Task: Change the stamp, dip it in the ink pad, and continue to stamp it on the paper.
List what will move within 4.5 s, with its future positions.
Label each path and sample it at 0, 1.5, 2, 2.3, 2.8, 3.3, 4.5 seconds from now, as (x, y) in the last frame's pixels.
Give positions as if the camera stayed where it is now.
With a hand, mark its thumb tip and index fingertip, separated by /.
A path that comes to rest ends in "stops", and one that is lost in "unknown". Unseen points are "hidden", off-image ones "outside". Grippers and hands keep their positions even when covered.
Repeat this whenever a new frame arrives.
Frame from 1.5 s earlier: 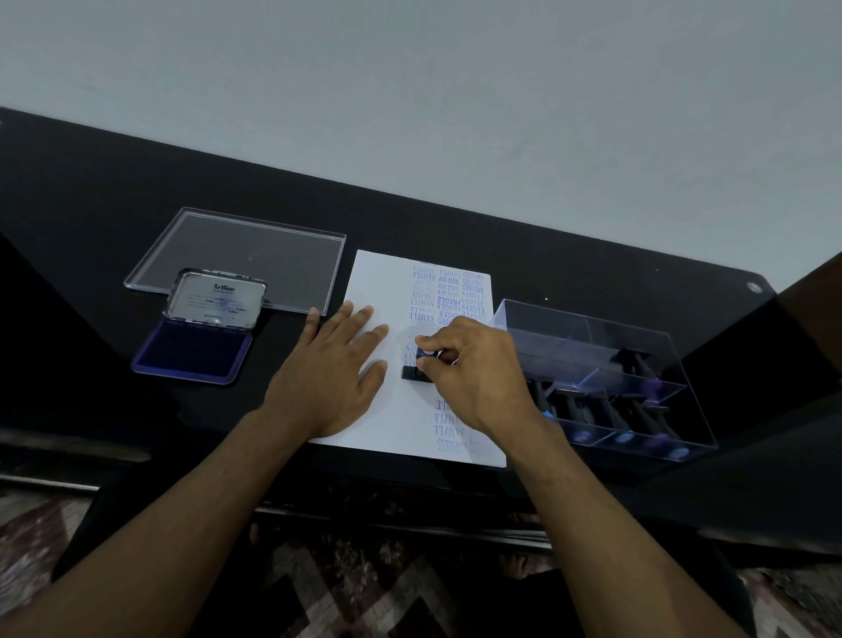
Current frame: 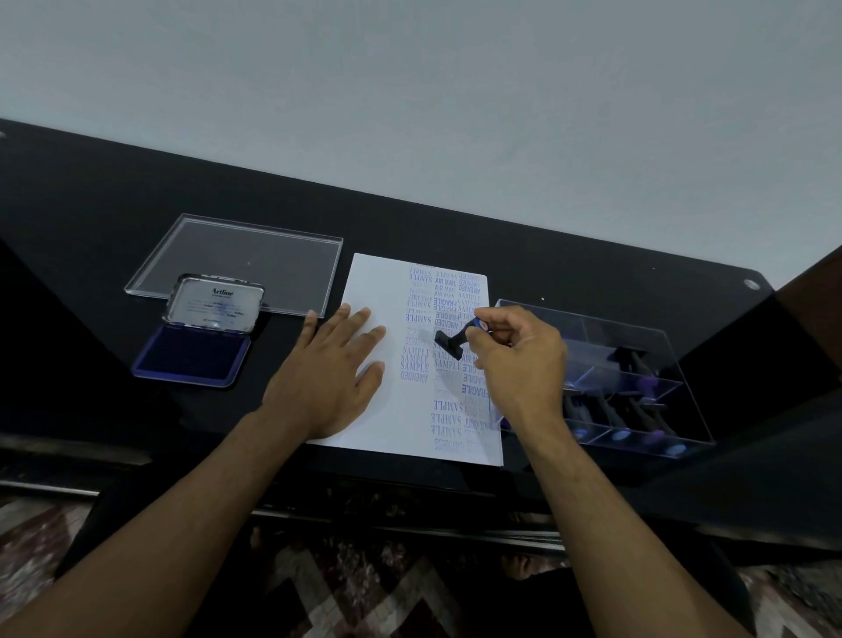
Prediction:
black rubber stamp with dark blue cap: (459, 338) (251, 319) (162, 327) (171, 334) (171, 334) (171, 336) (250, 325)
left hand: (377, 361)/(380, 324) (181, 370)/(166, 327) (130, 383)/(118, 337) (132, 381)/(123, 343) (135, 379)/(126, 343) (137, 379)/(123, 344) (195, 362)/(182, 315)
right hand: (473, 327)/(476, 311) (248, 319)/(244, 291) (160, 319)/(148, 302) (168, 330)/(159, 311) (166, 328)/(158, 312) (167, 332)/(160, 314) (251, 322)/(249, 291)

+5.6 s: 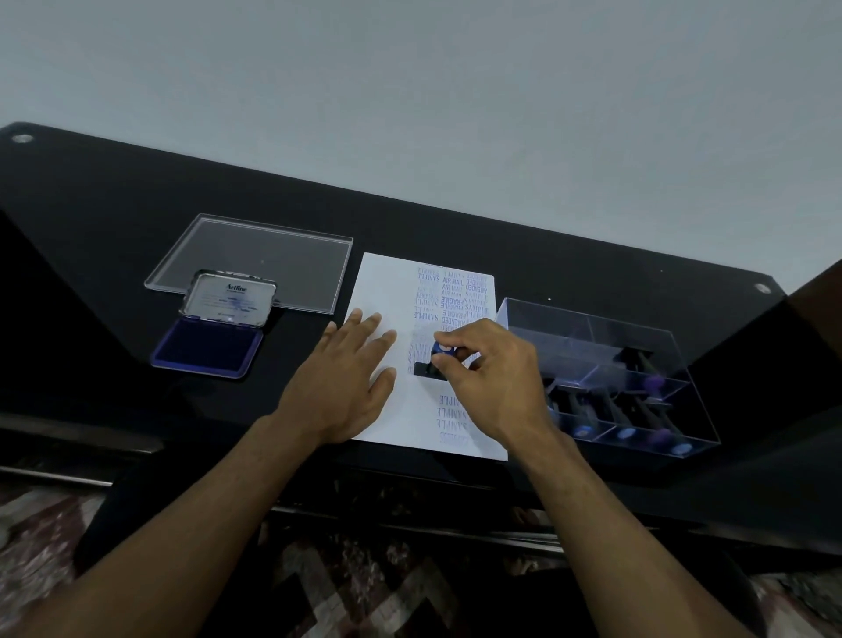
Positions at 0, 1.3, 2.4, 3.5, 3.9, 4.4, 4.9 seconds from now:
black rubber stamp with dark blue cap: (437, 359) (424, 368) (424, 369) (476, 337) (477, 338) (468, 337) (311, 326)
left hand: (390, 368)/(391, 328) (392, 369)/(391, 329) (392, 370)/(390, 332) (390, 370)/(390, 332) (390, 369)/(390, 332) (385, 362)/(383, 323) (244, 354)/(234, 313)
right hand: (439, 353)/(439, 335) (424, 359)/(427, 342) (423, 361)/(425, 343) (497, 326)/(499, 315) (499, 329)/(500, 318) (489, 325)/(492, 312) (321, 314)/(317, 299)

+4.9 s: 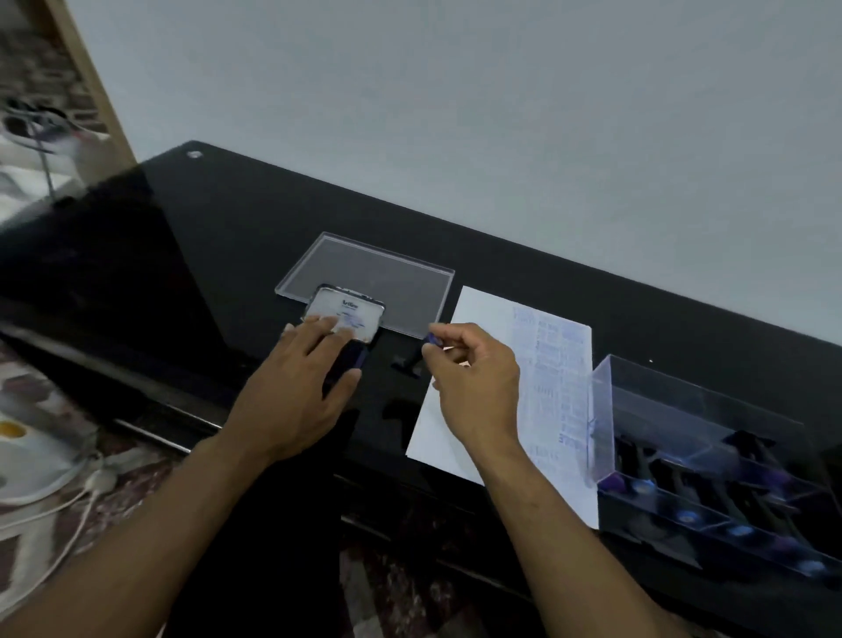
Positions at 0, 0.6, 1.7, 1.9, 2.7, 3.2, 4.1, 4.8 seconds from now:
black rubber stamp with dark blue cap: (421, 353) (310, 334) (308, 333) (308, 333) (310, 334) (335, 332) (537, 417) (521, 421)
left hand: (356, 368)/(349, 328) (265, 361)/(257, 323) (265, 359)/(259, 328) (264, 360)/(258, 329) (266, 360)/(258, 330) (273, 359)/(267, 319) (481, 409)/(480, 364) (479, 409)/(479, 370)
right hand: (432, 343)/(430, 329) (311, 330)/(308, 311) (307, 324)/(304, 311) (309, 326)/(303, 314) (306, 328)/(303, 314) (338, 330)/(338, 307) (543, 411)/(542, 391) (525, 417)/(527, 397)

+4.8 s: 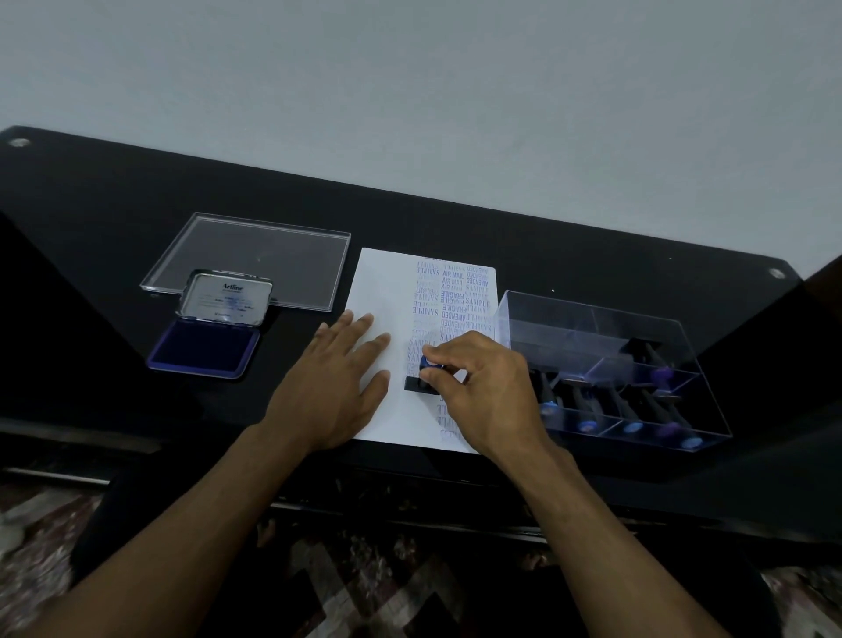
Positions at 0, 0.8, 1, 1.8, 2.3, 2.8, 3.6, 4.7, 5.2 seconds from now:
black rubber stamp with dark blue cap: (424, 374) (421, 375) (420, 376) (419, 376) (418, 378) (419, 378) (419, 377) (482, 347) (641, 342)
left hand: (384, 370)/(385, 331) (384, 371)/(385, 331) (385, 372)/(384, 333) (384, 371)/(384, 332) (385, 370)/(384, 331) (384, 371)/(384, 332) (385, 371)/(384, 331) (383, 369)/(384, 328) (548, 345)/(545, 307)
right hand: (427, 368)/(426, 348) (422, 367)/(421, 352) (421, 366)/(422, 351) (423, 365)/(418, 357) (422, 370)/(417, 365) (423, 364)/(417, 363) (422, 365)/(419, 357) (505, 331)/(503, 319) (652, 337)/(654, 320)

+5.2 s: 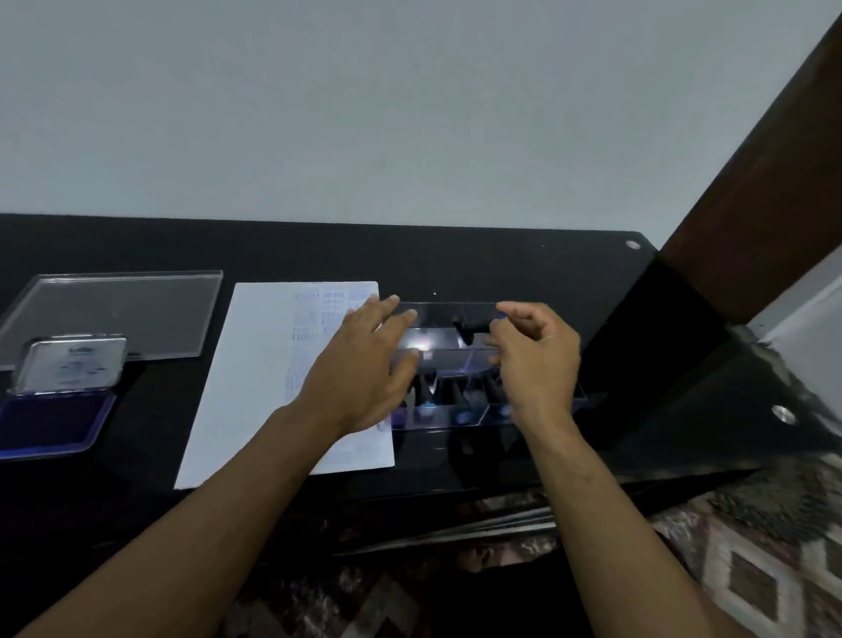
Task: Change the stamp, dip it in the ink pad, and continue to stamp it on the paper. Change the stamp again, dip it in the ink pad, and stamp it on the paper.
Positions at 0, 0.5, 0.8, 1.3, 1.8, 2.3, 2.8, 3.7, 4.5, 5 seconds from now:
black rubber stamp with bright blue cap: (462, 401) (462, 401) (462, 401) (462, 401) (462, 401) (462, 401) (453, 394) (463, 375) (189, 383) outside
left hand: (412, 349)/(410, 312) (449, 340)/(445, 307) (450, 340)/(447, 307) (449, 335)/(448, 304) (416, 372)/(425, 341) (409, 377)/(417, 344) (407, 377)/(417, 344) (419, 371)/(420, 336) (157, 425)/(155, 374) outside
right hand: (498, 323)/(496, 308) (506, 328)/(499, 323) (502, 333)/(493, 333) (497, 330)/(490, 328) (474, 380)/(453, 384) (460, 385)/(431, 386) (455, 380)/(439, 383) (458, 371)/(458, 355) (217, 365)/(211, 345) (10, 388)/outside

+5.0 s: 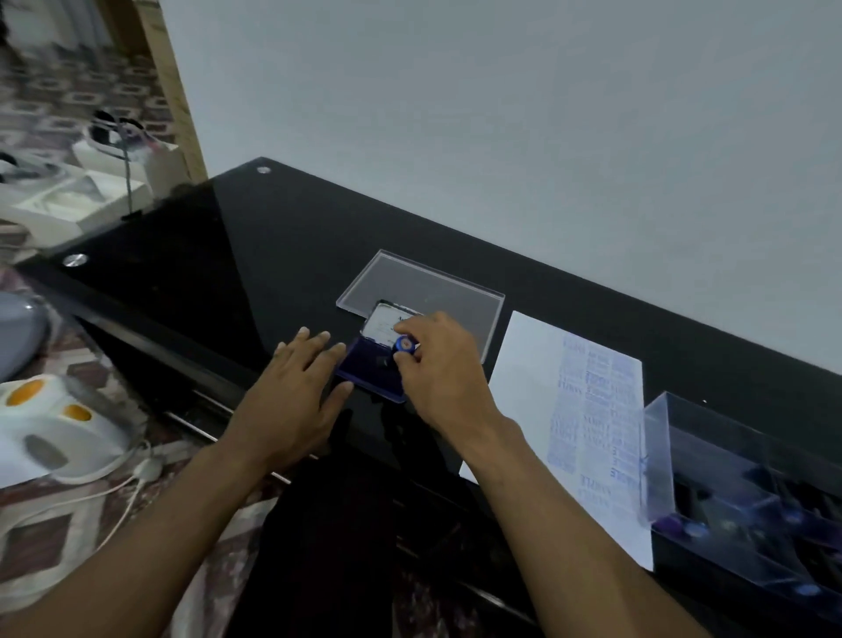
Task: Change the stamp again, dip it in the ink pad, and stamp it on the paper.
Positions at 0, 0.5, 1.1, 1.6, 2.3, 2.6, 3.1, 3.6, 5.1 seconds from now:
black rubber stamp with bright blue cap: (397, 350) (380, 345) (377, 349) (377, 349) (377, 349) (381, 347) (515, 402) (585, 452) (567, 462)
left hand: (347, 383)/(339, 347) (339, 370)/(331, 338) (337, 372)/(330, 344) (337, 372)/(330, 343) (338, 372)/(329, 345) (336, 370)/(323, 324) (461, 404)/(456, 354) (529, 447)/(535, 406) (531, 452)/(529, 411)
right hand: (404, 344)/(396, 324) (381, 334)/(375, 336) (381, 347)/(375, 350) (377, 338)/(371, 333) (376, 341)/(371, 336) (387, 338)/(381, 329) (526, 402)/(519, 383) (599, 452)/(593, 425) (575, 461)/(575, 439)

